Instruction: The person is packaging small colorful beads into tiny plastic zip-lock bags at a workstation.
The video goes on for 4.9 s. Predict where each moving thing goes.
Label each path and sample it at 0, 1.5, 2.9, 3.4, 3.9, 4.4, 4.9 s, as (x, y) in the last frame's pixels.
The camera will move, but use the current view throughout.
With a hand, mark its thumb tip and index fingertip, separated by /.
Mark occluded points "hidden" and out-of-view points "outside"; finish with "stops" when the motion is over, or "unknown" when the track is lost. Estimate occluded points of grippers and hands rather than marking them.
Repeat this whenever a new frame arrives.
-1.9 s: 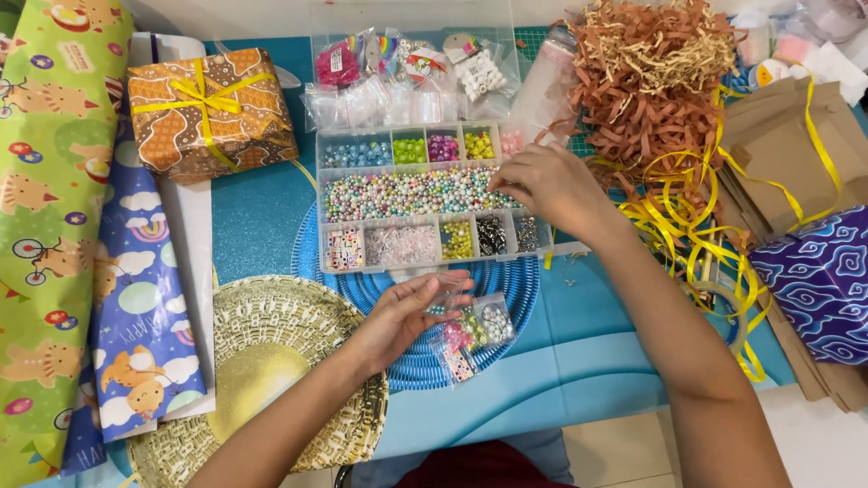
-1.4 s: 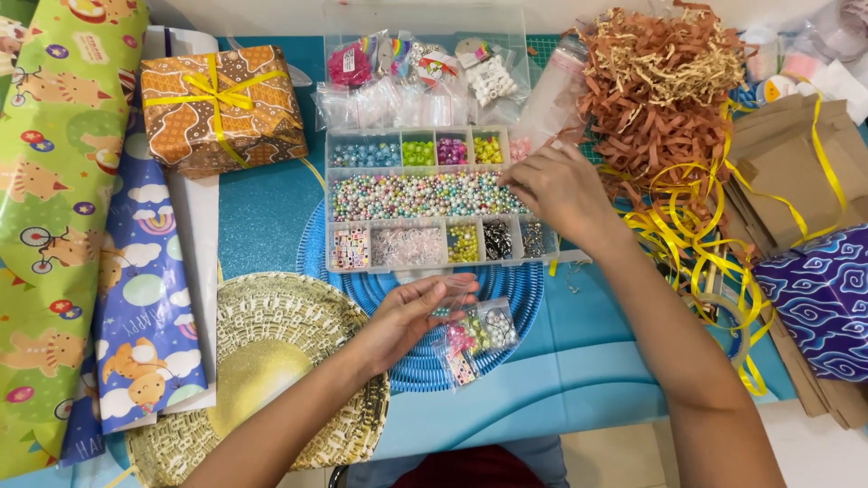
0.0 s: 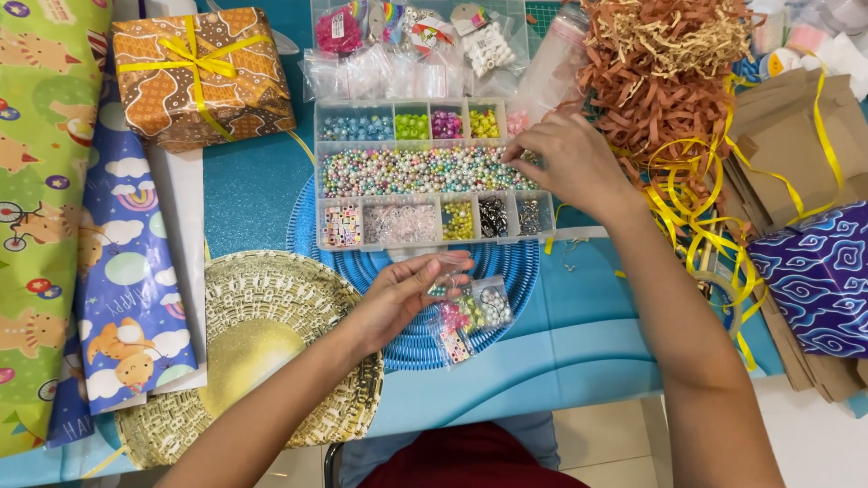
left hand: (436, 260)/(465, 256) (444, 266)/(469, 264) (442, 270)/(465, 267) (443, 272)/(466, 272) (436, 265)/(461, 266) (421, 254)/(456, 263) (433, 259)/(467, 275)
right hand: (511, 167)/(510, 162) (472, 250)/(466, 245) (461, 259)/(454, 257) (462, 263)/(456, 257) (456, 271)/(456, 270) (470, 252)/(469, 263) (456, 270)/(461, 272)

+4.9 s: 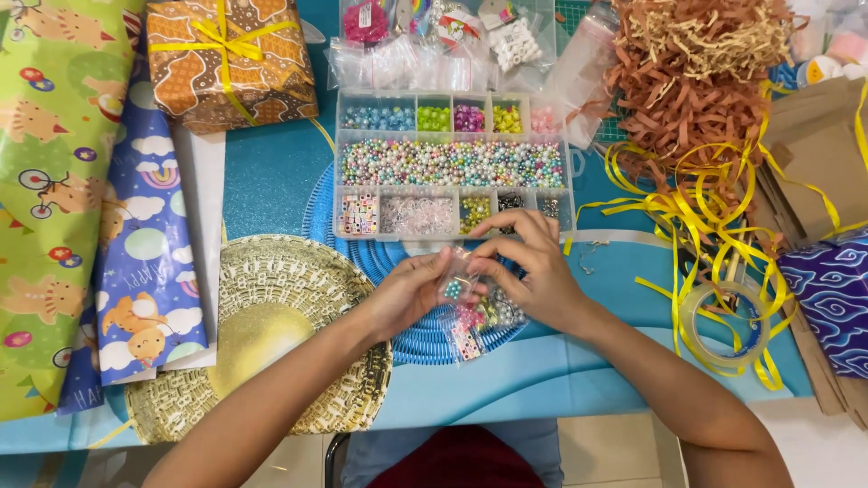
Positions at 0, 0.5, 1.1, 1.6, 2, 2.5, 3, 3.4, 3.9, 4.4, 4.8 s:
left hand: (449, 251)/(482, 269) (461, 249)/(486, 260) (460, 259)/(491, 258) stops
right hand: (471, 263)/(476, 266) (483, 252)/(481, 268) (555, 177)/(551, 176) (565, 162)/(569, 167) (553, 158)/(566, 156) (528, 175)/(538, 168) (523, 189)/(527, 183) (484, 254)/(480, 248) (482, 256)/(479, 253) (556, 177)/(550, 181) (541, 159)/(541, 162)

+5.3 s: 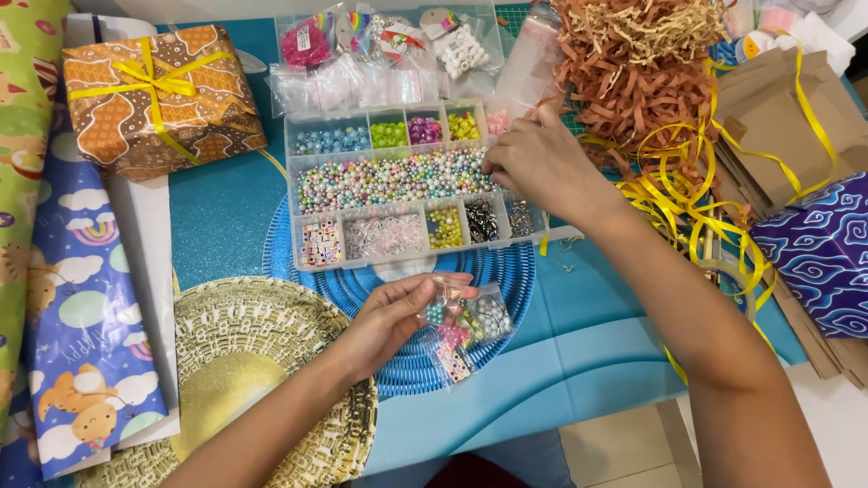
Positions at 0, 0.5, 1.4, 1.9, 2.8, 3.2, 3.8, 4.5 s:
right hand: (494, 180)/(498, 170) (491, 176)/(499, 168) (463, 271)/(454, 268) (450, 288)/(457, 284) (448, 294)/(452, 289) (449, 293)/(452, 291) (502, 191)/(496, 196) (510, 172)/(502, 185)

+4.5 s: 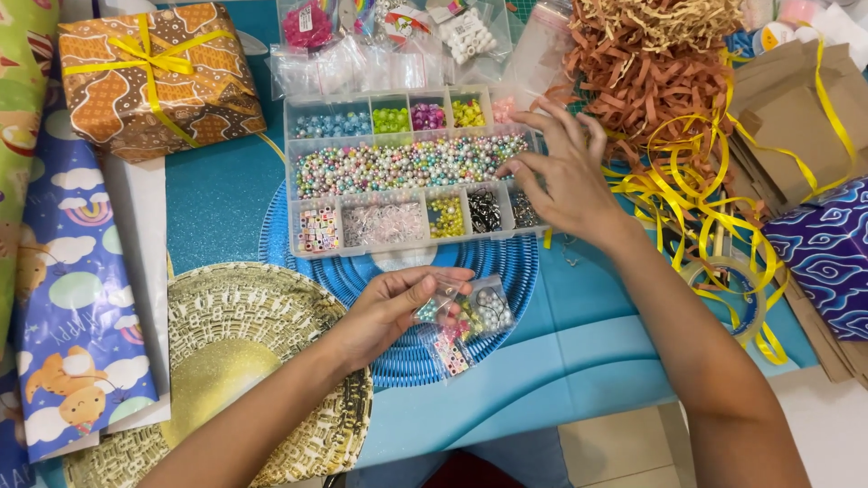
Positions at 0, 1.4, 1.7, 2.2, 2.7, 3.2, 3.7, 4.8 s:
left hand: (436, 277)/(467, 273) (437, 279)/(468, 274) (438, 279)/(468, 274) (438, 281)/(469, 275) (437, 280)/(468, 274) (439, 280)/(468, 272) (438, 279)/(464, 276) (419, 263)/(465, 284)
right hand: (514, 163)/(505, 177) (524, 173)/(523, 179) (523, 175)/(524, 174) (511, 168)/(506, 174) (513, 176)/(512, 179) (475, 231)/(475, 226) (448, 274)/(444, 268) (445, 275)/(453, 276)

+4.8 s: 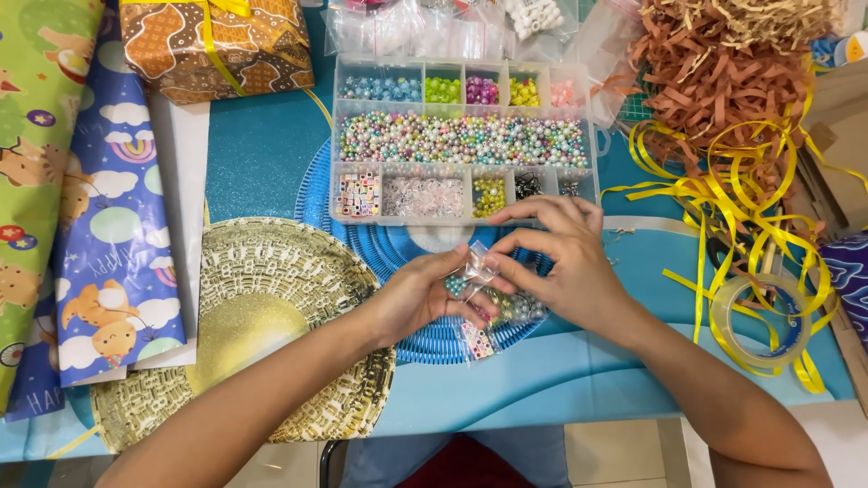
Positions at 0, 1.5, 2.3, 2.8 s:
right hand: (488, 259)/(496, 260) (499, 243)/(494, 239) (500, 246)/(495, 239) (498, 150)/(498, 143)

